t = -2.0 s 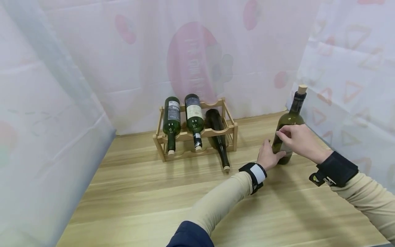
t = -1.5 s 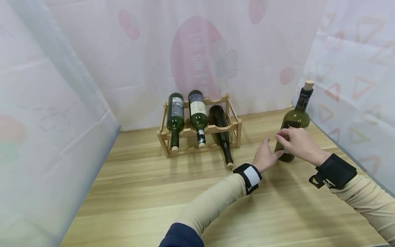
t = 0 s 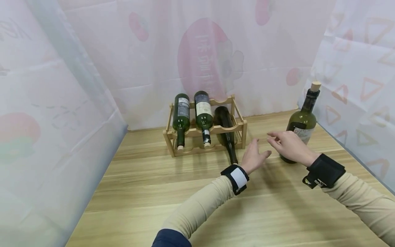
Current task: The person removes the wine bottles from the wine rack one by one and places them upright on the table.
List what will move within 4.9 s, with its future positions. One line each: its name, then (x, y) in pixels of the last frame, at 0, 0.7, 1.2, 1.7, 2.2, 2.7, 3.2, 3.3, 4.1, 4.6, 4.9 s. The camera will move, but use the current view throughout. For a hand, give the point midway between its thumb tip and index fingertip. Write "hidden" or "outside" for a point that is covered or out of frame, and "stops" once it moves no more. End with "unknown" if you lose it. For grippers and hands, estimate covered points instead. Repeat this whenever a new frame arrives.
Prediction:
left hand: (258, 144) (250, 142) (245, 142) (240, 142) (236, 143) (231, 143) (226, 144) (225, 145) (217, 146) (212, 148) (210, 147)
right hand: (262, 136) (256, 136) (253, 135) (249, 134) (245, 134) (243, 135) stops

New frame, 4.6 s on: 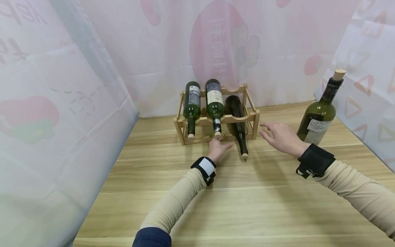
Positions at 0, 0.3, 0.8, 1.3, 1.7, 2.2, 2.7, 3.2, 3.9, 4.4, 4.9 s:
left hand: (222, 139) (220, 137) (221, 130) (218, 122) (217, 121) (216, 121) (216, 122) (216, 122) (217, 122) (218, 124) (221, 127)
right hand: (254, 128) (254, 129) (254, 130) (254, 131) (255, 133) (255, 133) (250, 131) (245, 128) (231, 112) (224, 105) (222, 102)

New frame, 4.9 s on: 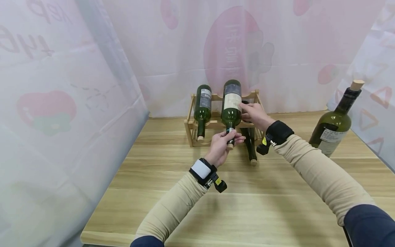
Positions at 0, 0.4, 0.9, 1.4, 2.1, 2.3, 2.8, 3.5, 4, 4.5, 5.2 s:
green wine bottle with cream and grey label: (231, 107) (236, 107) (237, 109) (241, 108) (248, 109) (250, 110) (254, 111) (260, 111) (263, 111) (267, 111) (270, 112)
left hand: (232, 130) (236, 131) (240, 133) (246, 135) (253, 137) (256, 138) (261, 139) (266, 140) (268, 140) (272, 141) (277, 142)
right hand: (233, 106) (234, 104) (234, 105) (237, 104) (245, 106) (248, 106) (251, 107) (256, 107) (259, 107) (263, 107) (268, 107)

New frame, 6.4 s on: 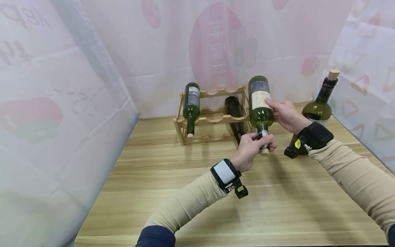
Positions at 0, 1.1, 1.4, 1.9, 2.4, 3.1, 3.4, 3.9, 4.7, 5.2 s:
green wine bottle with cream and grey label: (261, 107) (265, 108) (266, 108) (269, 109) (273, 110) (268, 106) (271, 106) (273, 107) stops
left hand: (267, 137) (271, 138) (272, 138) (273, 139) (275, 138) (272, 133) (273, 135) (273, 134) (266, 127) (258, 129)
right hand: (259, 102) (263, 104) (264, 104) (265, 105) (274, 106) (264, 125) (260, 124) (262, 122) (266, 119) (271, 116)

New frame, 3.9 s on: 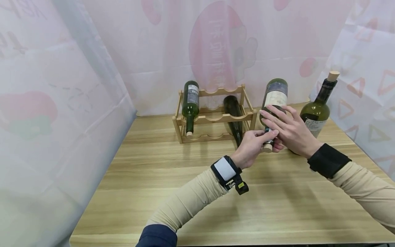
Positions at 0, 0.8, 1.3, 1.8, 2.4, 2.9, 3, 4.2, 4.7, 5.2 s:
green wine bottle with cream and grey label: (274, 106) (276, 106) (277, 108) (277, 112) (275, 113) (276, 114) (276, 114) (276, 116) (275, 118) (279, 119)
left hand: (274, 134) (266, 126) (258, 128) (258, 125) (262, 124) (262, 125) (262, 125) (263, 132) (262, 134) (267, 135)
right hand: (263, 121) (266, 118) (272, 116) (269, 112) (269, 110) (269, 106) (269, 105) (275, 94) (275, 95) (279, 94)

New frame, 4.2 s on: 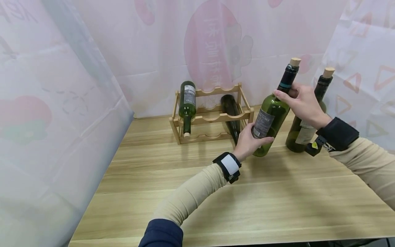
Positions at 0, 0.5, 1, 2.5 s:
green wine bottle with cream and grey label: (273, 115) (272, 117) (275, 117) (283, 117)
left hand: (260, 131) (260, 133) (264, 134) (271, 133)
right hand: (271, 93) (271, 93) (275, 92) (284, 92)

